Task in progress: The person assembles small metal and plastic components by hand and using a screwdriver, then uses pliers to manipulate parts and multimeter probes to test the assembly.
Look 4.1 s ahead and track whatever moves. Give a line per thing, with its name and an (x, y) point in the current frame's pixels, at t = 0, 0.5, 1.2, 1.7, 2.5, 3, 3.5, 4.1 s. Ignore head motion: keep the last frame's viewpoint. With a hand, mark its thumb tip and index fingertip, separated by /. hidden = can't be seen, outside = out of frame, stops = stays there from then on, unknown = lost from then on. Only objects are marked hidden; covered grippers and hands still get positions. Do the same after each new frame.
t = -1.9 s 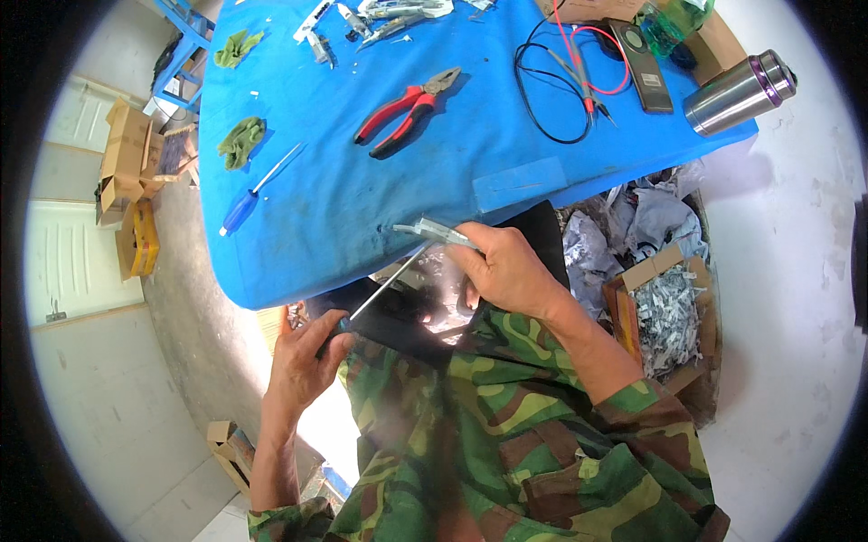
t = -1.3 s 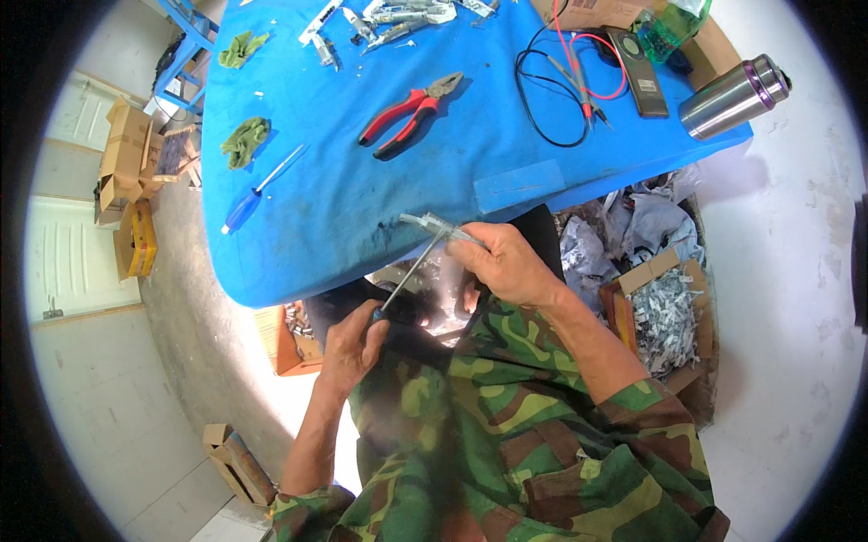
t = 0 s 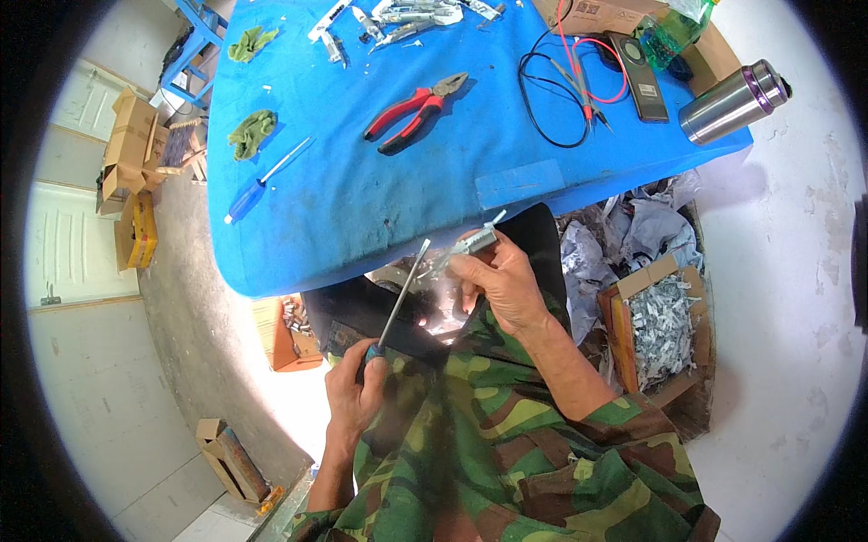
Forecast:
teal-handled long screwdriver: (388, 327) (399, 339) (398, 329) (402, 332) (399, 329) (349, 303) (334, 272) (376, 324)
left hand: (378, 358)/(376, 344) (395, 371)/(384, 351) (393, 365)/(384, 345) (394, 371)/(386, 348) (389, 367)/(385, 347) (331, 334)/(319, 310) (306, 298)/(298, 277) (356, 362)/(340, 336)
right hand: (457, 260)/(453, 242) (470, 240)/(461, 232) (469, 245)/(466, 230) (464, 251)/(464, 234) (460, 255)/(460, 237) (457, 258)/(458, 236) (457, 260)/(457, 235) (473, 242)/(461, 232)

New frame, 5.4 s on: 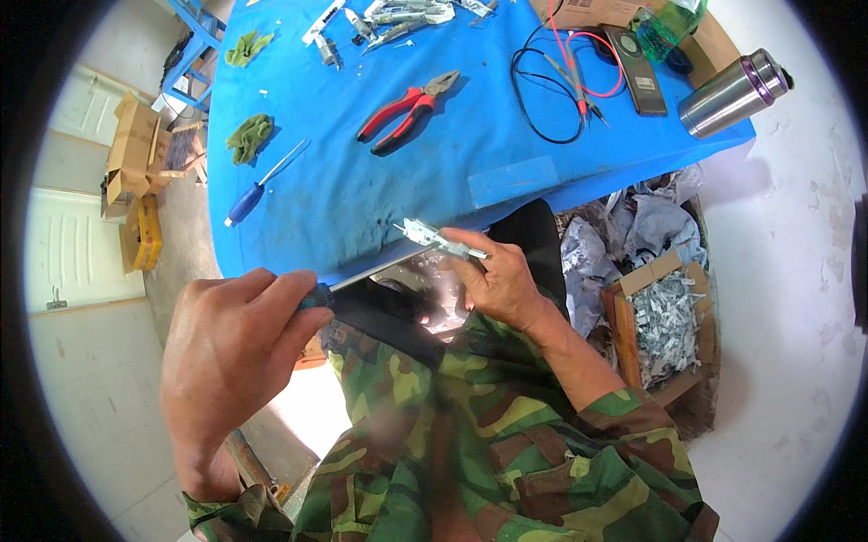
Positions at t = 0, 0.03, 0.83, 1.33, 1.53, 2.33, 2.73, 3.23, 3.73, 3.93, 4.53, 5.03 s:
teal-handled long screwdriver: (342, 285) (345, 280) (385, 340) (395, 351) (391, 350) (359, 268) (354, 277) (352, 278) (349, 277) (354, 275) (345, 269) (327, 279)
silver metal hinge part: (438, 240) (443, 238) (463, 247) (474, 247) (476, 247) (393, 316) (395, 327) (398, 336) (395, 336) (398, 335) (392, 332) (371, 332)
left hand: (311, 321)/(301, 290) (314, 319)/(304, 289) (375, 376)/(357, 353) (376, 395)/(368, 374) (373, 395)/(363, 371) (392, 327)/(378, 308) (389, 331)/(376, 313) (386, 331)/(373, 314) (384, 330)/(372, 315) (385, 329)/(375, 312) (377, 321)/(368, 305) (356, 323)/(352, 307)
right hand: (452, 264)/(445, 235) (453, 262)/(446, 234) (452, 262)/(451, 245) (456, 271)/(455, 249) (461, 272)/(461, 244) (406, 353)/(409, 323) (403, 356)/(410, 336) (413, 343)/(410, 332) (414, 344)/(407, 334) (415, 342)/(408, 336) (434, 308)/(419, 309) (644, 285)/(637, 281)

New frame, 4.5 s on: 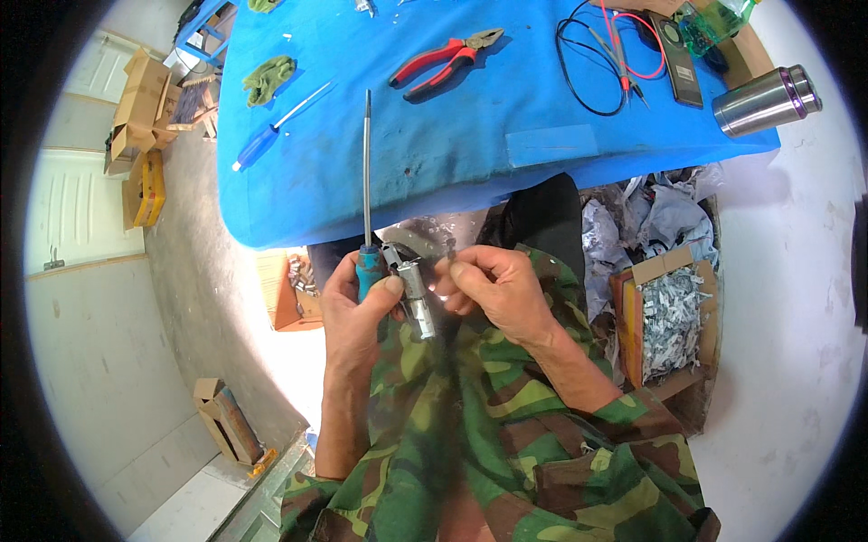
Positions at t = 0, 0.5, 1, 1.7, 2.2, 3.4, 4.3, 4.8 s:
teal-handled long screwdriver: (368, 217) (351, 226) (370, 200) (426, 209) (398, 194) (435, 198) (434, 218) (437, 218)
silver metal hinge part: (412, 290) (388, 289) (403, 274) (451, 276) (445, 290) (463, 267) (469, 259) (466, 267)
left hand: (398, 276)/(388, 258) (373, 276)/(369, 260) (396, 261)/(385, 234) (442, 278)/(420, 252) (426, 271)/(412, 245) (445, 266)/(426, 243) (452, 286)/(430, 262) (446, 287)/(426, 266)
right hand: (459, 268)/(442, 269) (661, 277)/(654, 272) (605, 265)/(601, 259) (445, 302)/(459, 282) (449, 307)/(447, 294) (455, 283)/(460, 267) (464, 266)/(469, 256) (462, 274)/(462, 269)

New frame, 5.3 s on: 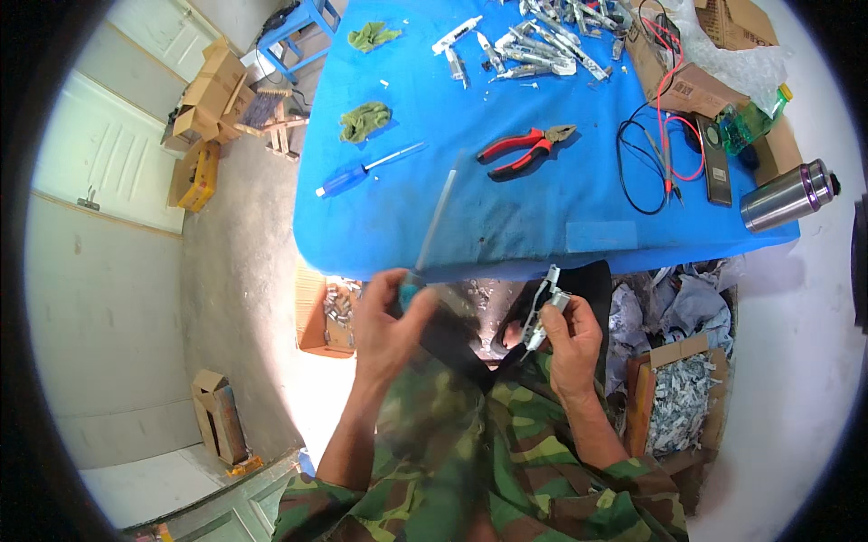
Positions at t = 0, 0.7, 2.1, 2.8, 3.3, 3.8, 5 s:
teal-handled long screwdriver: (426, 247) (369, 181) stops
red-handled pliers: (529, 148) (529, 148) (499, 363) (487, 348) (488, 345) (489, 344) (481, 353)
left hand: (431, 294)/(415, 277) (493, 199)/(474, 160) (487, 398)/(508, 361) (483, 371)/(489, 339) (472, 370)/(480, 323) (472, 372)/(474, 328) (466, 376)/(472, 340)
right hand: (546, 311)/(545, 305) (552, 311)/(554, 304) (542, 324)/(556, 306) (532, 333)/(559, 313) (530, 332)/(557, 313) (527, 332)/(554, 317) (537, 325)/(552, 318)

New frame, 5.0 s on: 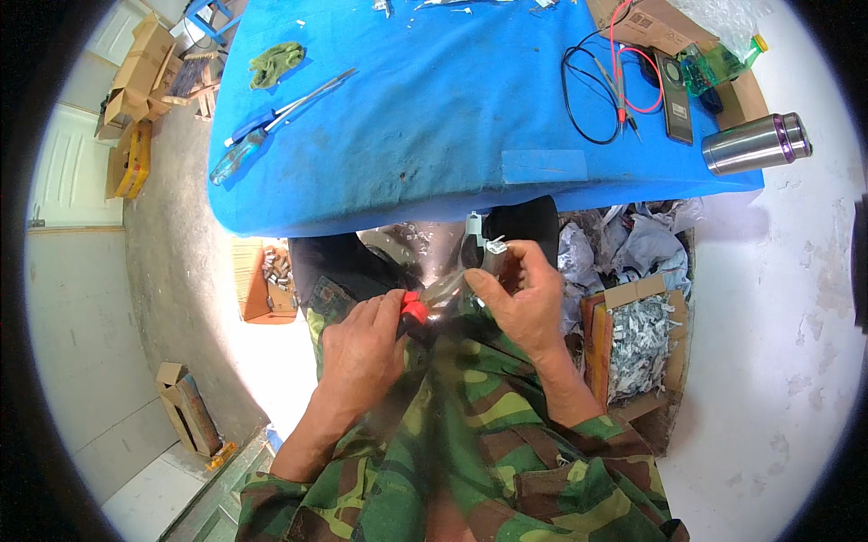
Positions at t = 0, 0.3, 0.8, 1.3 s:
red-handled pliers: (414, 306) (419, 299) (400, 299) (403, 291)
left hand: (401, 334)/(402, 292) (396, 328)/(399, 288) (372, 314)/(381, 280) (375, 313)/(383, 278)
right hand: (474, 270)/(491, 261) (481, 260)/(495, 269) (477, 270)/(475, 289) (480, 252)/(475, 256)

